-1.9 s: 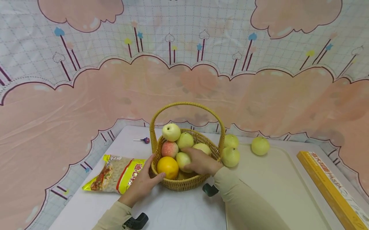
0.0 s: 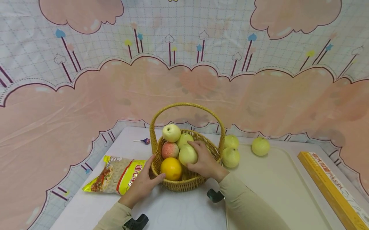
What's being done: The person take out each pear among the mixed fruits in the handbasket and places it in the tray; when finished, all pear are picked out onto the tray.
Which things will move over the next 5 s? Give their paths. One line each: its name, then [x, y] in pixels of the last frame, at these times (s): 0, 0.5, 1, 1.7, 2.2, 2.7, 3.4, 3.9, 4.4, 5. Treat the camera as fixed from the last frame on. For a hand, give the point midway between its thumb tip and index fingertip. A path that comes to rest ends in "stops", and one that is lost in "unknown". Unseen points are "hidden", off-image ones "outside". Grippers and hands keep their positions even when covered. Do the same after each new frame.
pale green pear: [188, 155] [190, 154] [198, 157] [224, 159] [248, 157] [262, 158] [267, 158] [266, 159] stops
right hand: [184, 153] [186, 152] [192, 155] [218, 157] [242, 154] [258, 153] [263, 152] stops

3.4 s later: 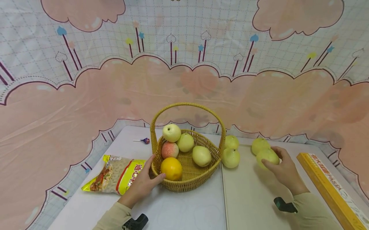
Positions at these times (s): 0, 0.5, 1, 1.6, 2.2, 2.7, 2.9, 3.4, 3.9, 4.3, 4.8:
right hand: [263, 153] [262, 153] [260, 155] [261, 154] [261, 154] [264, 155] [265, 155] [267, 150] [245, 152] [224, 158] [199, 154]

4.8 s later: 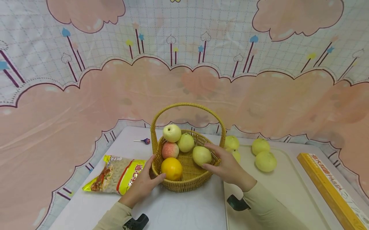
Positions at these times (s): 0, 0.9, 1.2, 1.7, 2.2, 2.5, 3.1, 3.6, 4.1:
pale green pear: [202, 156] [200, 156] [200, 156] [199, 163] [198, 163] [197, 162] [198, 158] stops
right hand: [199, 155] [190, 151] [190, 152] [190, 154] [189, 161] [190, 160] [191, 155] stops

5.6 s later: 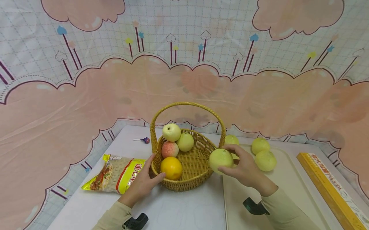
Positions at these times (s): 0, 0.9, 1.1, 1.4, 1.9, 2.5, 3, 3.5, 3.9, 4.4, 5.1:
pale green pear: [221, 161] [240, 167] [243, 169] [243, 170] [240, 174] [242, 174] [241, 174] [236, 174] [232, 174] [232, 175] [235, 169]
right hand: [216, 158] [235, 163] [238, 165] [238, 166] [236, 169] [238, 169] [238, 171] [232, 171] [230, 171] [230, 171] [230, 163]

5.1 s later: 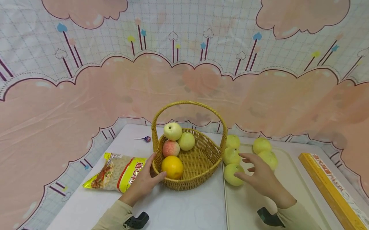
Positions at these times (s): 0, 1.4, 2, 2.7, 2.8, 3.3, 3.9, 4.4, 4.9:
pale yellow pear: [173, 131] [173, 131] [172, 130] [172, 130] [172, 130] [176, 132] [183, 145] [195, 152] [206, 154]
right hand: [232, 163] [171, 131] [167, 127] [168, 129] [169, 128] [171, 131] [177, 143] [188, 147] [202, 153]

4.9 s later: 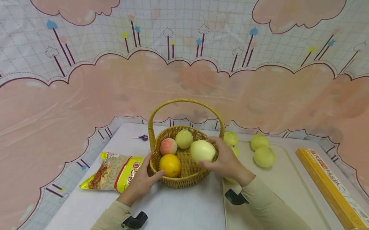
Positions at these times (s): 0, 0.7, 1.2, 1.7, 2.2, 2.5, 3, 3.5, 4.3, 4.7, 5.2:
pale yellow pear: [203, 152] [223, 157] [241, 160] [261, 162] [271, 169] [272, 168] [270, 171] [269, 174] [270, 175] stops
right hand: [199, 151] [220, 157] [240, 159] [257, 162] [268, 166] [268, 166] [268, 168] [266, 169] [269, 169] [272, 170] [273, 169]

